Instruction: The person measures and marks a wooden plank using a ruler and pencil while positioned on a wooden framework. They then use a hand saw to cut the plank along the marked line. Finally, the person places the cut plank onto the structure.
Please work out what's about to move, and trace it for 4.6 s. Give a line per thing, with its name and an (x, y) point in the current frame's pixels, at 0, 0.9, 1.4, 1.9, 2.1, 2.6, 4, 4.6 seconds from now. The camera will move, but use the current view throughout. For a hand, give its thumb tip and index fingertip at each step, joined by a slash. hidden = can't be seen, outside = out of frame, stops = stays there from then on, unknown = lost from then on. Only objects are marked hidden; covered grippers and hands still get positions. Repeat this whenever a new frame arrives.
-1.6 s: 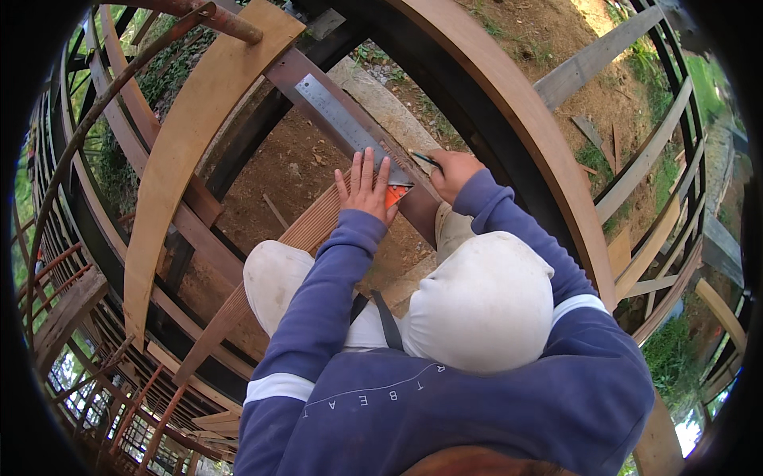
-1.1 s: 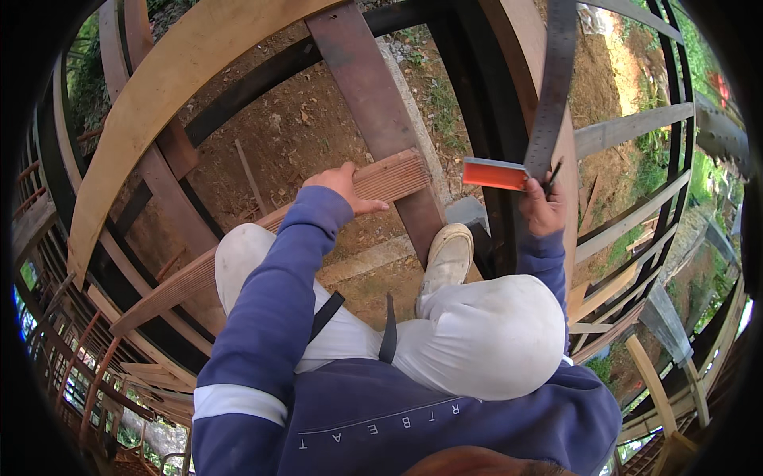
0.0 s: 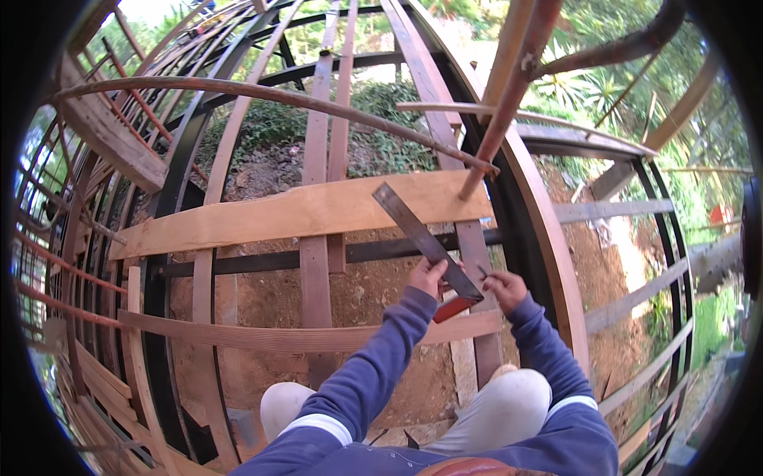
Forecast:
steel try square with orange handle: (434, 252) (435, 293) (418, 295) (422, 302) (418, 300) (568, 433) hidden hidden
grooved reddish wooden plank: (304, 339) (304, 339) (304, 339) (304, 339) (304, 339) (304, 339) (290, 326) (332, 330)
left hand: (437, 262)/(443, 260) (431, 319)/(432, 318) (422, 315)/(425, 319) (417, 321)/(419, 320) (419, 320)/(422, 323) (395, 319)/(415, 309) (333, 354)/(326, 329) (314, 350)/(310, 327)

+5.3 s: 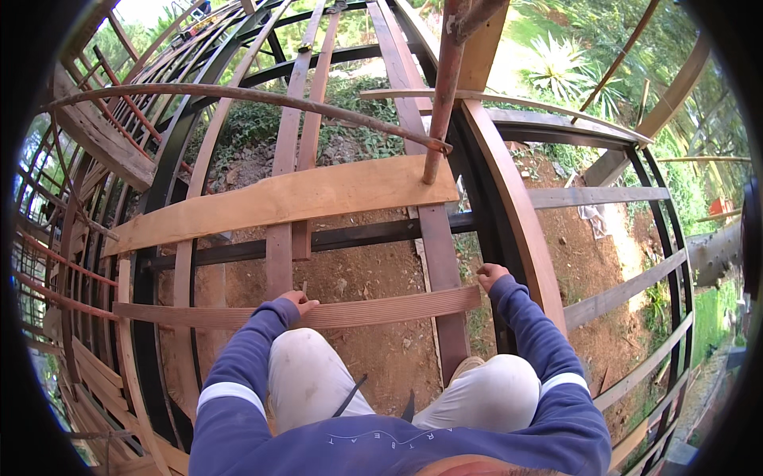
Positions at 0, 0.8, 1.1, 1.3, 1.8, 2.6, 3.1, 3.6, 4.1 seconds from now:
grooved reddish wooden plank: (320, 315) (272, 323) stops
left hand: (316, 306)/(305, 301) (324, 304)/(316, 303) (327, 307)/(320, 306) (328, 307)/(321, 306) (330, 308)/(322, 306) (328, 306)/(320, 306) (333, 305)/(326, 306) stops
right hand: (480, 276)/(480, 273) (380, 103)/(378, 94) (341, 90)/(343, 103) (336, 101)/(347, 118) (340, 101)/(344, 112) (339, 102)/(346, 114) (288, 22)/(294, 17) outside outside

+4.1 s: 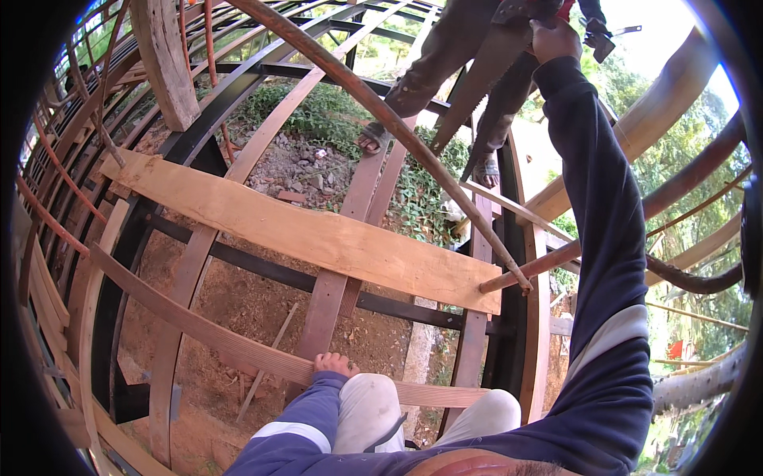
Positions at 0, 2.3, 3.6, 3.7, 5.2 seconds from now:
grooved reddish wooden plank: (277, 363) (277, 363) (321, 384) (321, 387) (360, 399)
hand saw with reddish-brown handle: (491, 62) (536, 418) (508, 421) (508, 417) (511, 434)
left hand: (353, 366)/(344, 363) (519, 382)/(517, 364) (412, 415)/(416, 391) (413, 414)/(419, 392) (473, 394)/(463, 394)
right hand: (532, 20)/(541, 22) (535, 458)/(536, 456) (507, 454)/(508, 453) (508, 452)/(509, 451) (521, 471)/(523, 470)

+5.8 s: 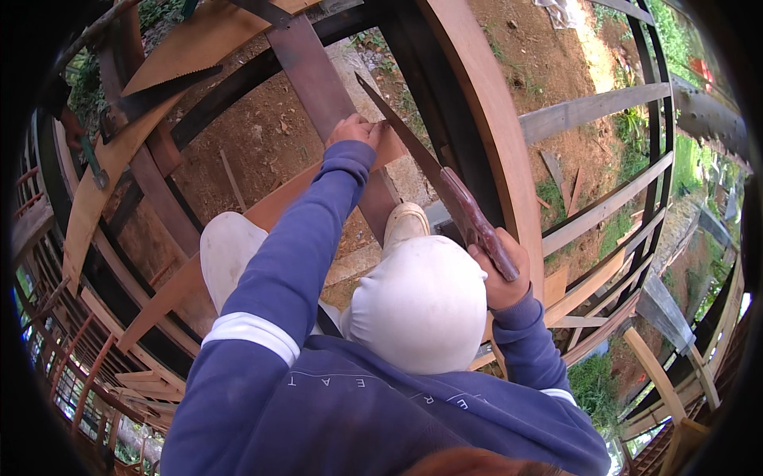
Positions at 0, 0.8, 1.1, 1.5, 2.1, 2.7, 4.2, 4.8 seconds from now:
grooved reddish wooden plank: (265, 213) (262, 215) (260, 217) (207, 245) (160, 305) (184, 291) (261, 259) (258, 250)
hand saw with reddish-brown handle: (435, 174) (444, 192) (419, 148) (416, 146) (414, 141) (418, 148) (430, 174) (436, 186)
left hand: (381, 123)/(373, 130) (384, 124)/(371, 132) (372, 123)/(364, 125) (299, 163)/(294, 179) (318, 198)/(297, 167) (300, 204)/(287, 177) (341, 195)/(325, 166) (359, 169)/(331, 178)
right hand: (478, 250)/(481, 249) (478, 265)/(481, 261) (454, 216)/(457, 214) (460, 220)/(459, 214) (460, 202)/(460, 204) (449, 202)/(452, 208) (453, 238)/(457, 235) (467, 254)/(470, 254)

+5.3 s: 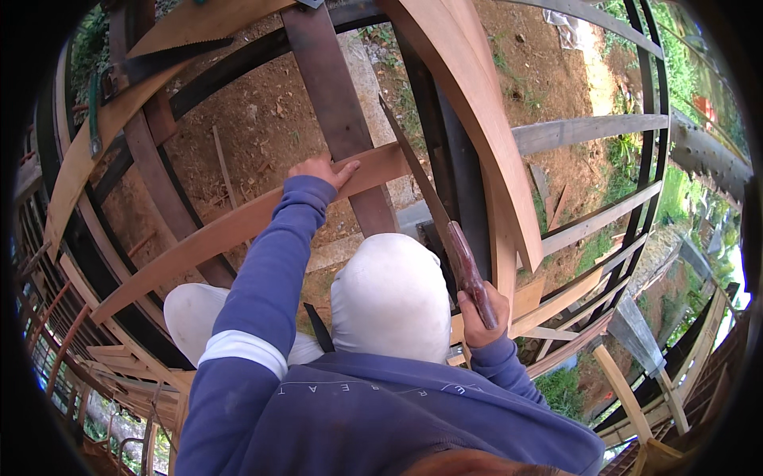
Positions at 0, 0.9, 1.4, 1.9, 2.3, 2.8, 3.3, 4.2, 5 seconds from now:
hand saw with reddish-brown handle: (439, 215) (439, 209) (432, 191) (422, 160) (423, 164) (422, 162) (438, 211) (444, 223) (443, 216)
right hand: (460, 288)/(464, 292) (463, 287)/(464, 288) (455, 268)/(458, 269) (448, 237)/(452, 240) (451, 241)/(454, 243) (452, 244)/(452, 243) (460, 275)/(462, 275) (466, 290)/(466, 283) (467, 287)/(467, 282)

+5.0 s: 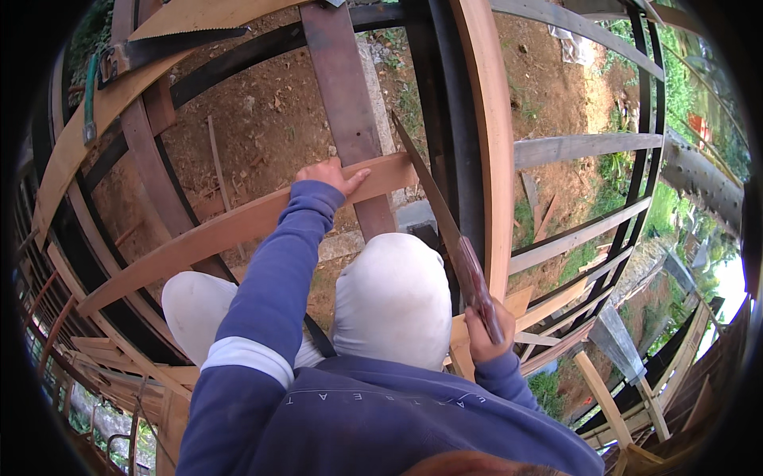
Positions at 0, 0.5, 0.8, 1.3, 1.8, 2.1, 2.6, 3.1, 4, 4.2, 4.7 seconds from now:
hand saw with reddish-brown handle: (449, 230) (452, 243) (436, 196) (449, 228) (455, 241) (438, 197) (451, 242) (453, 242) (440, 211) (433, 195) (448, 251)
right hand: (469, 298)/(469, 294) (473, 312)/(474, 308) (460, 270)/(459, 267) (470, 296)/(470, 287) (476, 311)/(475, 302) (459, 266)/(458, 259) (470, 311)/(470, 302) (468, 301)/(467, 284) (460, 278)/(459, 268) (452, 264)/(452, 259) (461, 311)/(461, 300)

